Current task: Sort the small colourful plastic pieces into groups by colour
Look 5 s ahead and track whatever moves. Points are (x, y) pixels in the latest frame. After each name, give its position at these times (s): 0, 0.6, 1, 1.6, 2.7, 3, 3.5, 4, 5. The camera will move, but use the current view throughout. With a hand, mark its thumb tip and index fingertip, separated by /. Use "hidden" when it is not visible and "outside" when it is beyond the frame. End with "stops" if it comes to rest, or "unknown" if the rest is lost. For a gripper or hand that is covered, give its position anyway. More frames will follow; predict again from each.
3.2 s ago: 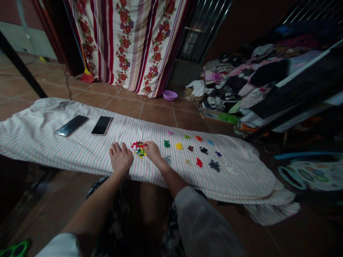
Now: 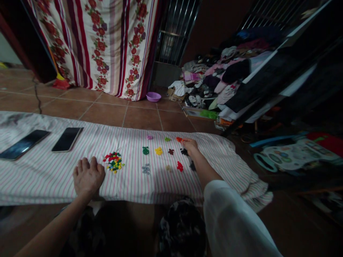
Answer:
small orange plastic piece: hidden hidden hidden hidden (120, 155) (124, 155) (135, 159) (152, 162) (189, 142)
right hand: (180, 141)/(181, 140) (181, 143)/(181, 139) (178, 142)/(177, 140) (123, 161)/(117, 162) (120, 159)/(120, 158) (124, 160)/(122, 157) (131, 164)/(131, 161) (147, 166)/(148, 162) (186, 142)/(187, 142)

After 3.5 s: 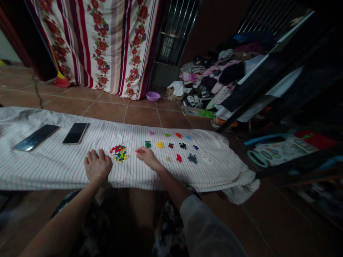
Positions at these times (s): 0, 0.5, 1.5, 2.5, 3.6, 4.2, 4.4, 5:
small orange plastic piece: (139, 151) (155, 154) (187, 137) (181, 136) hidden hidden hidden hidden
right hand: (136, 155)/(135, 153) (150, 157)/(151, 154) (185, 137)/(186, 137) (180, 138)/(180, 134) (174, 135)/(173, 131) (127, 150)/(121, 149) (124, 149)/(119, 147) (125, 150)/(121, 150)

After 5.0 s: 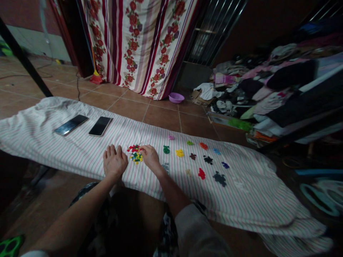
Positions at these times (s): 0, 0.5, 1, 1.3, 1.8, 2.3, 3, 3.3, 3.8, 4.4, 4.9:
small red plastic piece: (140, 148) (146, 150) (160, 151) (189, 157) (204, 171) (205, 175) (206, 175) hidden hidden hidden hidden
right hand: (142, 151)/(138, 150) (148, 151)/(144, 150) (161, 155)/(158, 152) (191, 160)/(186, 157) (208, 176)/(202, 174) (208, 182)/(205, 179) (211, 180)/(206, 179) (199, 168)/(195, 169) (157, 156)/(152, 153) (136, 152)/(133, 150) (138, 150)/(134, 147)

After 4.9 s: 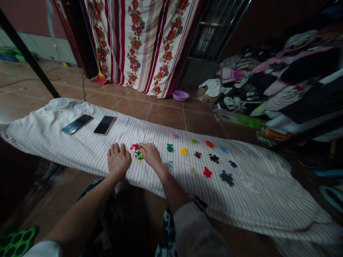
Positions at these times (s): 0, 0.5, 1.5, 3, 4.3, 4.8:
small red plastic piece: (139, 146) (148, 145) (193, 155) (211, 170) hidden hidden
right hand: (141, 149)/(138, 146) (149, 145)/(146, 146) (193, 156)/(192, 153) (214, 168)/(207, 164) (137, 150)/(135, 148) (140, 149)/(136, 148)

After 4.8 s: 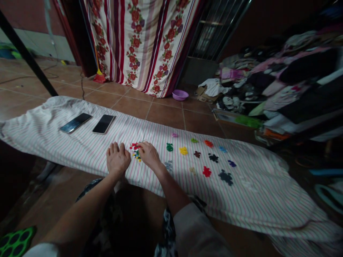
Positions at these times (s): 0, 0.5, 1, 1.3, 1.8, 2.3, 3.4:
small red plastic piece: (137, 145) (163, 146) (214, 170) (212, 174) (212, 174) hidden hidden
right hand: (140, 148)/(136, 147) (164, 149)/(159, 146) (217, 174)/(212, 171) (217, 180)/(211, 179) (218, 180)/(212, 177) (203, 162)/(199, 163) (140, 145)/(138, 144)

